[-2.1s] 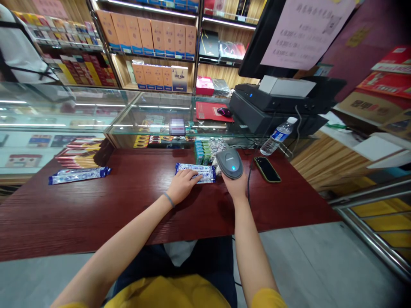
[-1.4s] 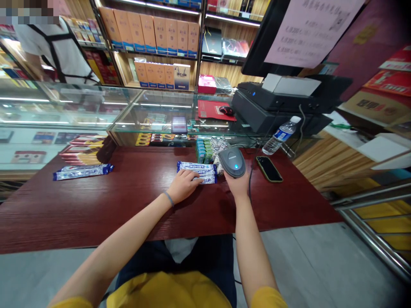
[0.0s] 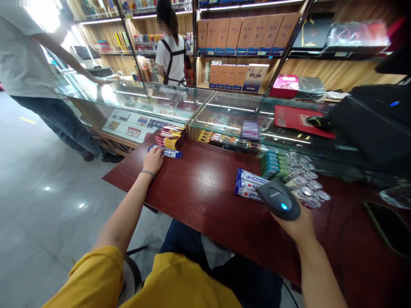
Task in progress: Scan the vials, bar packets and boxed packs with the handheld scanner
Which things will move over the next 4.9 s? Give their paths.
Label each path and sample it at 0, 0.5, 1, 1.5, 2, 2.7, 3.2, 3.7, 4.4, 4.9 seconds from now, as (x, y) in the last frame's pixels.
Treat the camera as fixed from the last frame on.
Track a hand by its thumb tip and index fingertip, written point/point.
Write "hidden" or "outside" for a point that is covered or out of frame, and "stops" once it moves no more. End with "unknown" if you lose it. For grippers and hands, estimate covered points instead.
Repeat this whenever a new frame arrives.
gray handheld barcode scanner: (279, 198) (283, 198) (294, 195) (298, 192) (283, 194) (328, 194) (327, 193) (325, 193) (325, 193) (295, 196)
blue and white bar packet: (166, 152) (167, 152) (201, 143) (256, 157) (246, 160) (262, 187) (261, 195) (262, 195) (263, 197) (255, 194)
left hand: (163, 156)/(165, 151) (165, 156)/(167, 153) (200, 151)/(197, 145) (255, 163)/(253, 162) (247, 164)/(246, 164) (258, 183)/(266, 179) (257, 200)/(258, 199) (256, 202)/(258, 202) (260, 201)/(263, 199) (203, 160)/(207, 159)
right hand: (269, 207)/(274, 195) (271, 205)/(279, 193) (280, 202)/(292, 188) (286, 200)/(297, 188) (277, 204)/(282, 189) (305, 198)/(324, 192) (304, 198)/(323, 193) (302, 198)/(321, 193) (302, 198)/(320, 192) (280, 201)/(290, 194)

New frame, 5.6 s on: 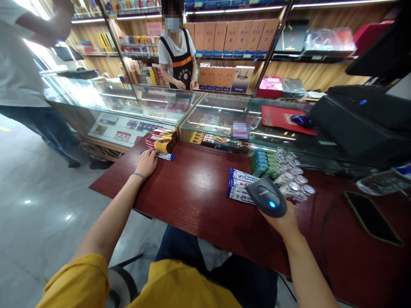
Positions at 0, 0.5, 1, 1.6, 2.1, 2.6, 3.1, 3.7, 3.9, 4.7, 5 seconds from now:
gray handheld barcode scanner: (267, 197) (271, 195) (277, 191) (266, 190) (280, 187) (304, 185) (306, 184) (306, 185) (305, 185) (268, 195) (267, 194)
blue and white bar packet: (161, 156) (162, 156) (205, 157) (229, 164) (230, 161) (248, 195) (247, 196) (246, 201) (246, 201) (242, 201) (242, 201)
left hand: (157, 158)/(159, 153) (159, 157)/(161, 156) (205, 156)/(206, 158) (227, 165)/(228, 167) (230, 166)/(233, 161) (245, 195)/(251, 189) (247, 203)/(251, 199) (248, 207)/(252, 202) (250, 209)/(252, 202) (157, 158)/(159, 152) (154, 158)/(156, 152)
right hand: (259, 203)/(262, 193) (262, 201)/(267, 191) (266, 199)/(274, 185) (265, 202)/(266, 186) (272, 196)/(281, 184) (289, 192)/(304, 183) (290, 192)/(305, 185) (289, 192)/(304, 185) (288, 192)/(305, 183) (260, 201)/(265, 188) (260, 202)/(263, 187)

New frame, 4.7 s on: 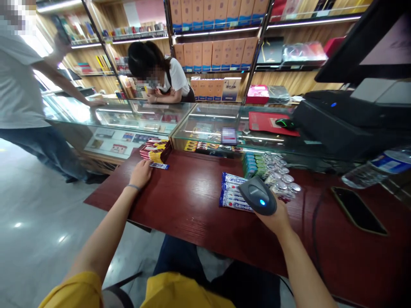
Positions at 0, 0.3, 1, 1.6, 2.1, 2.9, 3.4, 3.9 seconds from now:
gray handheld barcode scanner: (258, 196) (257, 195) (261, 191) (262, 188) (274, 187) (290, 183) (289, 184) (286, 185)
blue and white bar packet: (155, 166) (156, 166) (186, 163) (223, 164) (224, 163) (247, 197) (246, 197) (241, 197)
left hand: (151, 168)/(154, 162) (149, 168)/(151, 162) (178, 166)/(179, 168) (216, 167)/(215, 170) (216, 168)/(217, 168) (239, 200)/(240, 194) (239, 198)/(240, 193) (223, 182)/(224, 180)
right hand: (252, 203)/(254, 189) (251, 203)/(253, 188) (254, 201)/(259, 187) (259, 201)/(263, 183) (265, 196)/(276, 182) (278, 190)/(291, 184) (277, 191)/(290, 183) (274, 191)/(288, 183)

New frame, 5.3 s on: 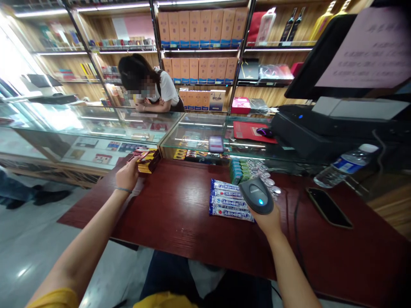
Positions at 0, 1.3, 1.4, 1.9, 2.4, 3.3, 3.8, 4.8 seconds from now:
gray handheld barcode scanner: (256, 195) (243, 197) (247, 196) (271, 191) (275, 193) (267, 193) (257, 198) (244, 198)
maroon and yellow boxed pack: (133, 159) (204, 166) (204, 166) (213, 165) (221, 169) stops
maroon and yellow boxed pack: hidden hidden hidden hidden hidden (142, 164) (139, 163) (186, 159)
left hand: (139, 165)/(140, 158) (204, 171)/(201, 167) (204, 171)/(201, 167) (208, 172)/(210, 169) (218, 170)/(220, 169) (176, 174)/(183, 170) (141, 173)/(140, 158) (185, 164)/(182, 161)
right hand: (246, 203)/(254, 191) (243, 208)/(243, 195) (244, 205)/(246, 193) (257, 197)/(268, 186) (259, 195)/(272, 186) (253, 199)/(265, 189) (246, 204)/(255, 194) unknown

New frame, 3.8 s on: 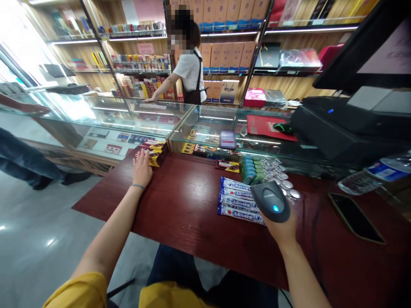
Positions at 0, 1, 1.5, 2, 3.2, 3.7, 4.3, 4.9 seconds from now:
gray handheld barcode scanner: (271, 201) (257, 200) (249, 200) (264, 195) (290, 196) (290, 196) (276, 198) (266, 200)
maroon and yellow boxed pack: (147, 157) (196, 155) (213, 163) (212, 161) (231, 164) stops
left hand: (149, 166)/(149, 151) (194, 159)/(191, 156) (211, 169)/(208, 166) (210, 164)/(207, 163) (229, 170)/(234, 169) (214, 168)/(220, 165) (155, 164)/(159, 155) (149, 162)/(152, 157)

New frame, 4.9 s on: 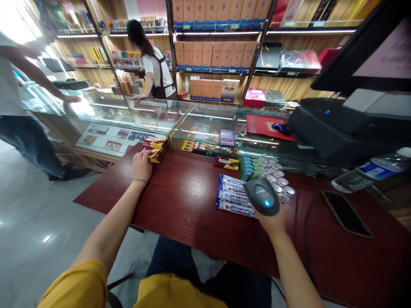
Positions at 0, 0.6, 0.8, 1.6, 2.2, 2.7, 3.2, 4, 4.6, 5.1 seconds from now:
gray handheld barcode scanner: (262, 196) (262, 191) (252, 192) (269, 191) (281, 192) (282, 192) (283, 192) (260, 200) (265, 197) (263, 193)
maroon and yellow boxed pack: (148, 153) (207, 154) (214, 156) (215, 152) (227, 161) (230, 161) stops
maroon and yellow boxed pack: hidden hidden hidden hidden hidden hidden (153, 154) (148, 152) (143, 149) (208, 152)
left hand: (150, 158)/(153, 154) (201, 155)/(201, 155) (208, 159)/(208, 158) (212, 155)/(210, 150) (224, 167)/(228, 165) (229, 166)/(236, 164) (223, 165)/(228, 163) (152, 161)/(155, 151) (146, 153)/(143, 151) (204, 155)/(201, 154)
right hand: (250, 202)/(260, 192) (252, 200)/(262, 187) (249, 202)/(256, 186) (259, 198)/(270, 188) (265, 197)/(282, 187) unknown

